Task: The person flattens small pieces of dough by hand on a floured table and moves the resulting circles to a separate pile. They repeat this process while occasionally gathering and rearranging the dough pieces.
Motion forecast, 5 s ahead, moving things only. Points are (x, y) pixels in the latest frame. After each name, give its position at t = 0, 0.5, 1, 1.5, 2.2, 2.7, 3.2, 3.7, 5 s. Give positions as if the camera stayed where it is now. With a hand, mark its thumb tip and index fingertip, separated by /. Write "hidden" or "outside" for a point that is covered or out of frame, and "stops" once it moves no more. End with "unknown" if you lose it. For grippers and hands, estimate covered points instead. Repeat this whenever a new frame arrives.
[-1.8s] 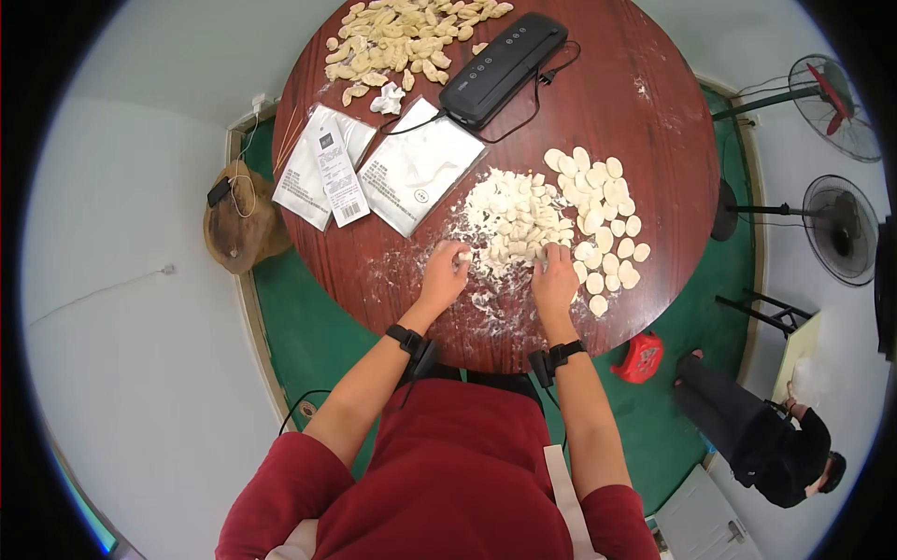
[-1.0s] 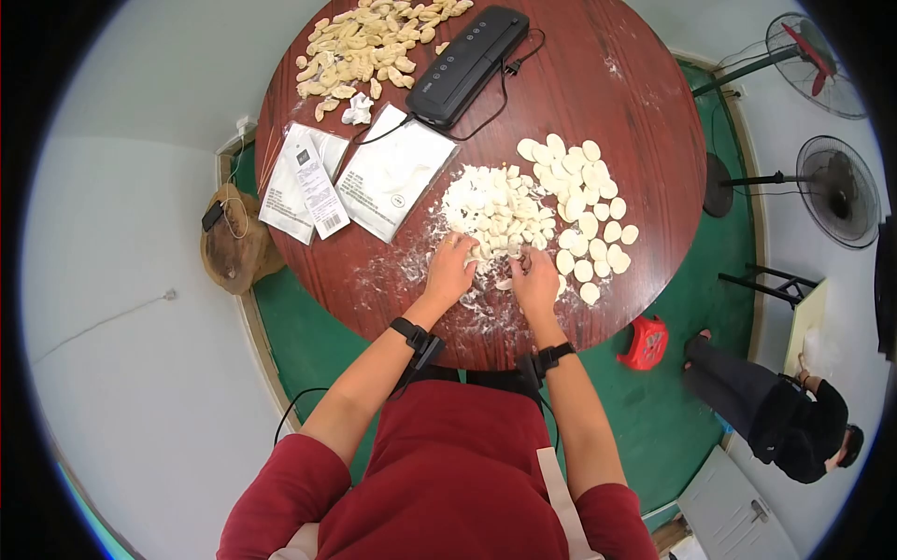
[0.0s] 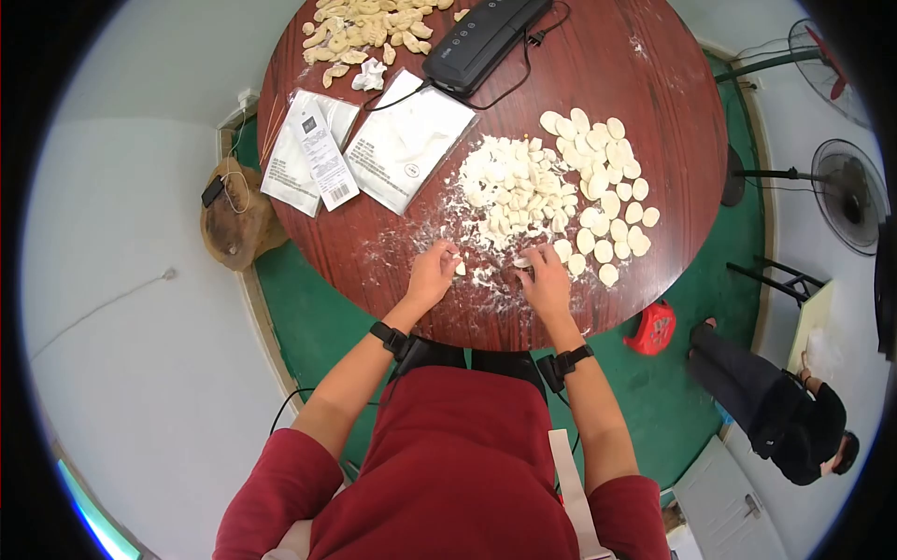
small white dough piece: (460, 267) (462, 273) hidden hidden hidden hidden hidden (473, 263) (504, 239)
small white dough piece: (521, 262) (524, 279) hidden hidden hidden hidden hidden (523, 273) (540, 230)
left hand: (457, 260)/(454, 251) (458, 267)/(453, 258) (484, 235)/(477, 207) (493, 245)/(496, 210) (506, 239)/(500, 205) (509, 239)/(500, 204) (505, 238)/(493, 203) (461, 235)/(453, 201) (493, 248)/(502, 244)
right hand: (521, 268)/(528, 254) (521, 281)/(530, 274) (539, 243)/(554, 234) (515, 241)/(534, 229) (507, 235)/(529, 213) (500, 239)/(518, 212) (508, 239)/(524, 212) (547, 241)/(541, 236) (545, 241)/(549, 237)

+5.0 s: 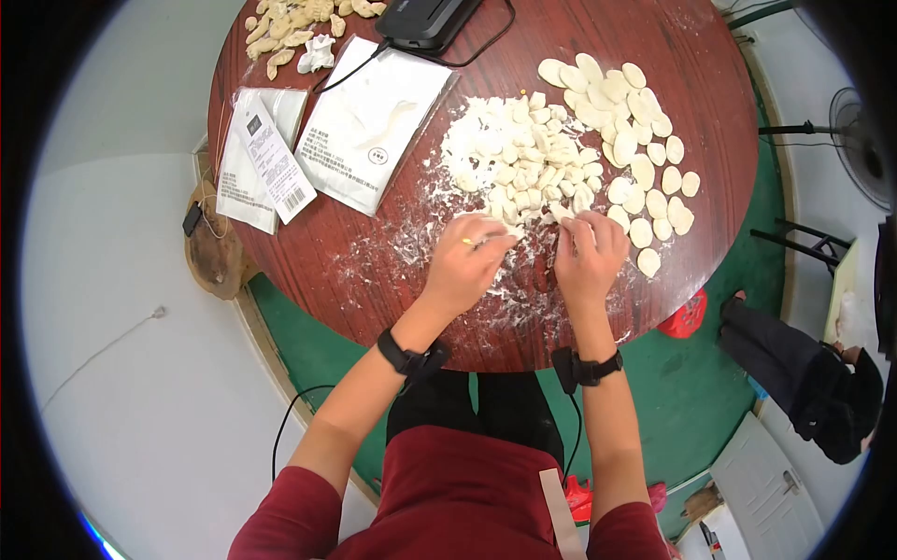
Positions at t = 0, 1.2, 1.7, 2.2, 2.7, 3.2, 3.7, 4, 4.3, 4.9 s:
small white dough piece: (512, 231) hidden hidden (461, 287) (463, 304) (465, 301) (498, 292) (544, 272) (539, 276) (556, 276)
small white dough piece: (561, 213) hidden hidden (521, 290) (534, 280) (519, 265) (622, 279) stops
left hand: (498, 246)/(510, 238) (479, 238)/(468, 195) (496, 246)/(472, 196) (441, 237)/(434, 195) (503, 225)/(515, 270) (521, 251)/(521, 262) (540, 225)/(542, 259) (529, 196)/(550, 226) (498, 184)/(516, 205) (468, 182)/(452, 178)
right hand: (568, 228)/(574, 221) (504, 251)/(517, 215) (498, 255)/(511, 214) (536, 242)/(541, 220) (604, 229)/(564, 235) (546, 260)/(544, 258) (636, 289)/(647, 285) (551, 292)/(554, 280) (549, 277)/(549, 269) (575, 268)/(574, 266)

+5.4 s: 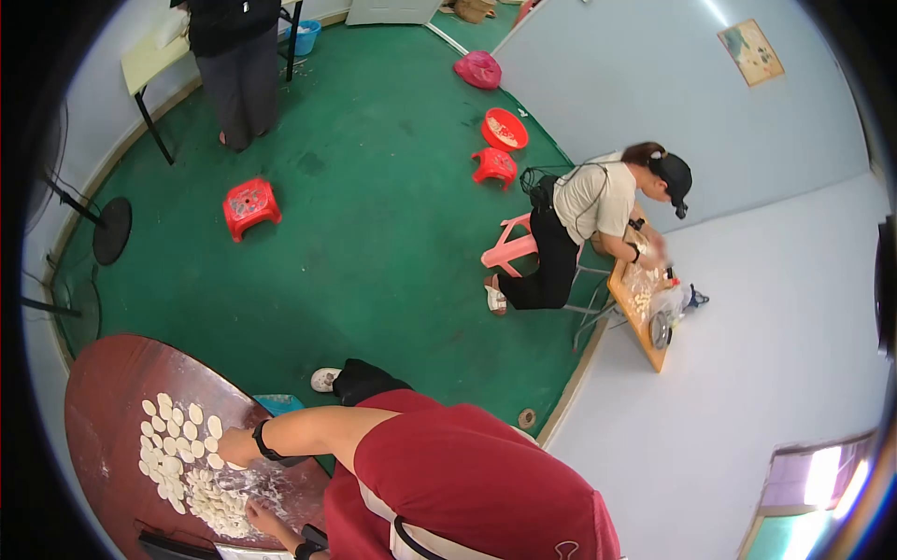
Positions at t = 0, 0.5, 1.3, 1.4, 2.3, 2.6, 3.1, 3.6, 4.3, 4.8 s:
left hand: (246, 498)/(252, 497) (264, 536)/(267, 532) unknown
right hand: (242, 458)/(240, 457) (269, 478)/(268, 475) (477, 551)/outside outside outside outside (225, 476)/(230, 468) (243, 495)/(240, 493) (243, 510)/(234, 506) (250, 501)/(240, 499)

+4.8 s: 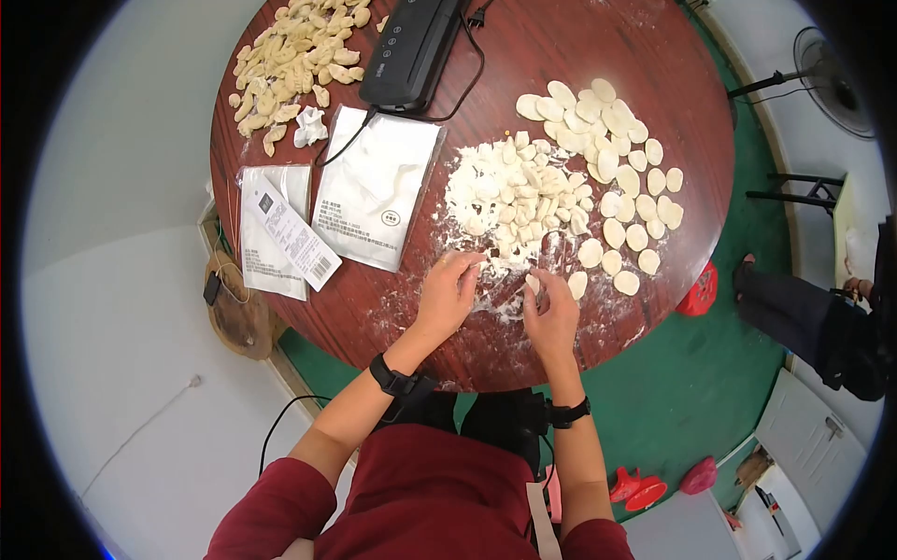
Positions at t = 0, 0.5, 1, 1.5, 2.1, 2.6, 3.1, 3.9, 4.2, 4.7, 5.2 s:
small white dough piece: (481, 262) (482, 277) (483, 292) hidden hidden hidden (485, 305) (441, 303) (458, 301) hidden hidden
small white dough piece: (533, 284) (527, 292) (524, 312) hidden hidden hidden (529, 307) (472, 299) (507, 307) hidden hidden
left hand: (476, 270)/(480, 256) (496, 258)/(486, 255) (480, 300)/(474, 283) (499, 254)/(485, 227) (506, 253)/(487, 215) (503, 251)/(479, 210) (473, 258)/(476, 249) (439, 303)/(429, 298) (456, 307)/(445, 299) (483, 262)/(473, 234) (501, 266)/(483, 223)
right hand: (528, 289)/(537, 274) (527, 298)/(541, 279) (526, 321)/(530, 305) (526, 266)/(543, 247) (509, 268)/(522, 251) (508, 268)/(522, 251) (554, 254)/(541, 257) (471, 305)/(477, 289) (499, 312)/(511, 297) (518, 260)/(539, 237) (505, 262)/(527, 232)

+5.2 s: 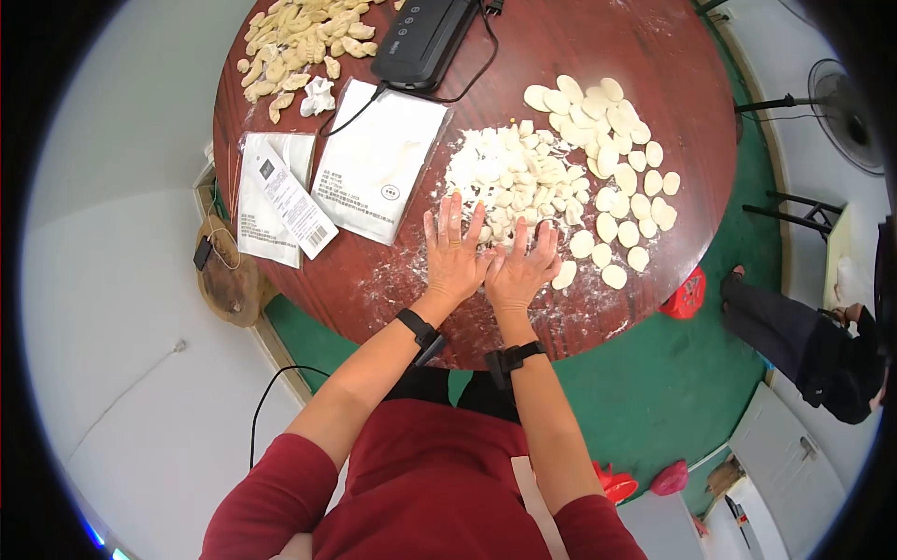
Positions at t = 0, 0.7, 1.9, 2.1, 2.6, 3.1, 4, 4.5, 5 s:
small white dough piece: hidden (458, 279) (498, 283) (553, 264) (560, 255) stops
small white dough piece: hidden hidden (570, 296) (595, 294) stops
small white dough piece: (481, 234) (481, 234) (481, 234) (481, 234) (482, 234) (466, 249) hidden hidden hidden
left hand: (494, 249)/(480, 205) (439, 247)/(434, 202) (497, 286)/(495, 276) (551, 269)/(552, 258) (484, 245)/(482, 226) (469, 254)/(467, 241) (475, 253)/(475, 215) (479, 260)/(477, 217) (478, 252)/(472, 210)
right hand: (498, 245)/(522, 218) (539, 253)/(542, 235) (569, 294)/(577, 289) (596, 293)/(604, 290) (539, 257)/(544, 252) (508, 262)/(515, 246) (505, 252)/(520, 231) (497, 257)/(518, 232) (489, 256)/(510, 241)

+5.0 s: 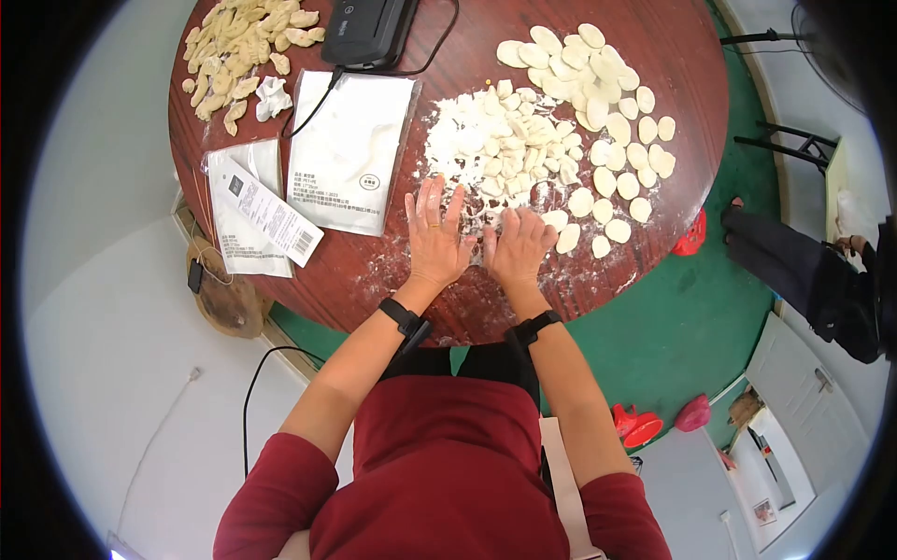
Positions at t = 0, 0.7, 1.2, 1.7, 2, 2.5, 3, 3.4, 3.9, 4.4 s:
small white dough piece: hidden hidden (411, 290) (472, 275) (511, 271) hidden hidden hidden hidden (515, 272)
small white dough piece: hidden (508, 275) (426, 230) (431, 243) (453, 249) hidden hidden hidden hidden (456, 249)
left hand: (473, 230)/(459, 187) (483, 238)/(490, 233) (418, 223)/(414, 224) (433, 246)/(428, 231) (457, 252)/(444, 238) (484, 211)/(486, 180) (489, 211)/(478, 170) (489, 210)/(474, 167) (470, 219)/(446, 170) (449, 246)/(443, 231)
right hand: (485, 228)/(505, 210) (565, 222)/(533, 217) (439, 261)/(441, 253) (474, 276)/(477, 267) (514, 283)/(516, 272) (488, 225)/(493, 197) (479, 231)/(487, 195) (478, 230)/(496, 193) (514, 233)/(535, 202) (517, 263)/(530, 257)

